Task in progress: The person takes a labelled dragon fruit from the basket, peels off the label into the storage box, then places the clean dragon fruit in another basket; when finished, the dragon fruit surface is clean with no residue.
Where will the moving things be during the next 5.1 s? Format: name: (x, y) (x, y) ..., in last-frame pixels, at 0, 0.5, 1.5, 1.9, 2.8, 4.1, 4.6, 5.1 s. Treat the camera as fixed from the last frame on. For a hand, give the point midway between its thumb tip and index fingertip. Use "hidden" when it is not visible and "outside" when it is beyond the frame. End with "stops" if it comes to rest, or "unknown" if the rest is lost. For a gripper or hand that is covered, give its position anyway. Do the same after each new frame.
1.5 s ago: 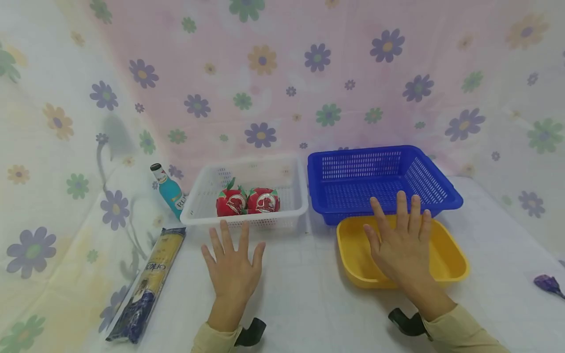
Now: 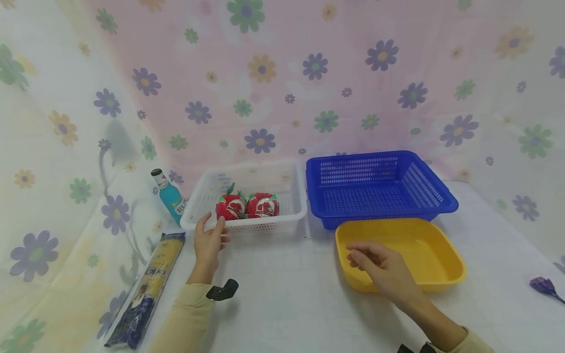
right hand: (356, 252) (351, 248) (304, 208) (282, 199) (268, 198) stops

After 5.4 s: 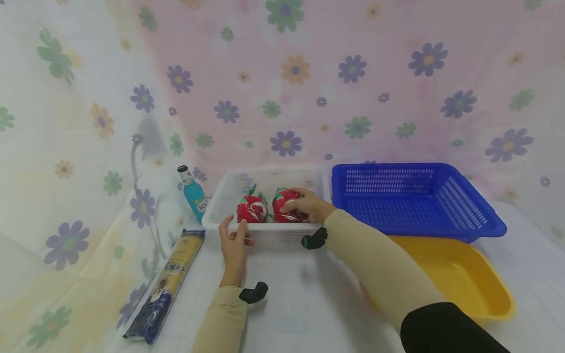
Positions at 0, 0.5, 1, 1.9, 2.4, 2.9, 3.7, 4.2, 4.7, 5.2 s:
red dragon fruit: (288, 206) (294, 201) (297, 200) (316, 248) (320, 272) (318, 287) stops
red and white sticker label: (293, 207) (301, 204) (307, 203) (332, 261) (337, 287) (333, 301) (329, 301) stops
right hand: (291, 199) (296, 193) (299, 192) (324, 242) (327, 264) (323, 279) (319, 283) stops

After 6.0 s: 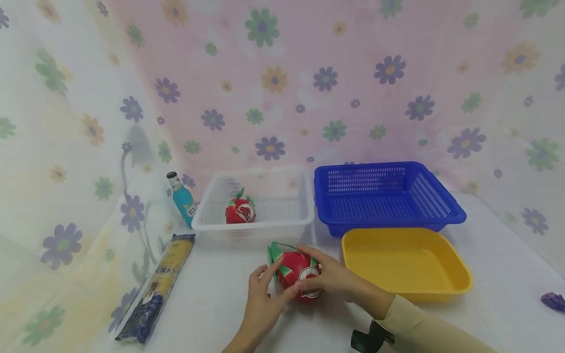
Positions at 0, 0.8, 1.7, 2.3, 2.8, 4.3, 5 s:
left hand: (294, 269) (306, 272) (304, 273) stops
right hand: (302, 266) (305, 259) (305, 270) (302, 271) (301, 270) (300, 273) (303, 277)

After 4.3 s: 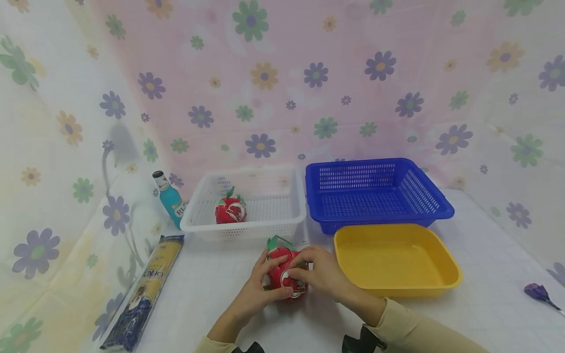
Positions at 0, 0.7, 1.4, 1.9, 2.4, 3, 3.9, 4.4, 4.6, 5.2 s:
red and white sticker label: (293, 281) (293, 283) (293, 284) (296, 283) (311, 278) (360, 251) (350, 255) stops
right hand: (293, 273) (296, 277) (300, 278) (301, 277) (316, 263) (362, 243) (355, 252) stops

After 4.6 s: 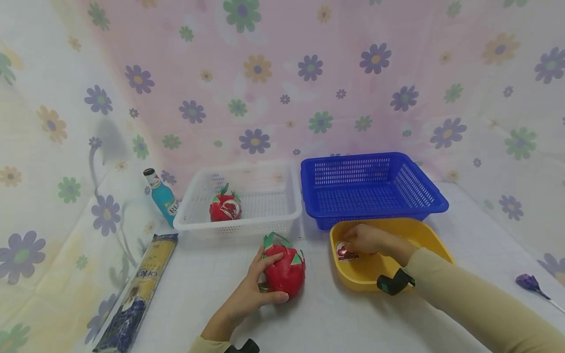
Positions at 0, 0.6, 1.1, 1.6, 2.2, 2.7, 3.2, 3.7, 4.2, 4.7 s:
right hand: (349, 246) (353, 249) (353, 255) (357, 256) (358, 255) (358, 254) (369, 245) (402, 218) (425, 205) (424, 204)

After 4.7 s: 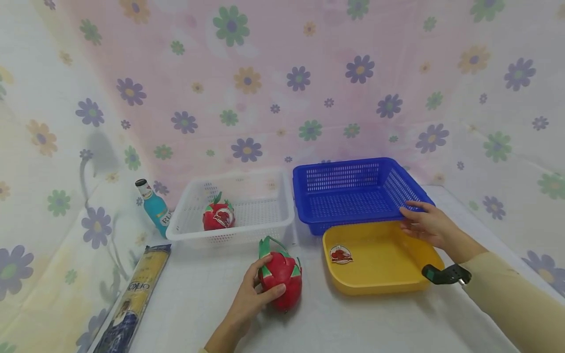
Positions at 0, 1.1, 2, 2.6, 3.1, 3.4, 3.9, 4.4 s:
red dragon fruit: (281, 277) (282, 278) (281, 278) (283, 282) (288, 285) (294, 285) (291, 268) (291, 245)
left hand: (281, 272) (285, 272) (281, 272) (282, 275) (285, 276) (291, 277) (289, 261) (289, 240)

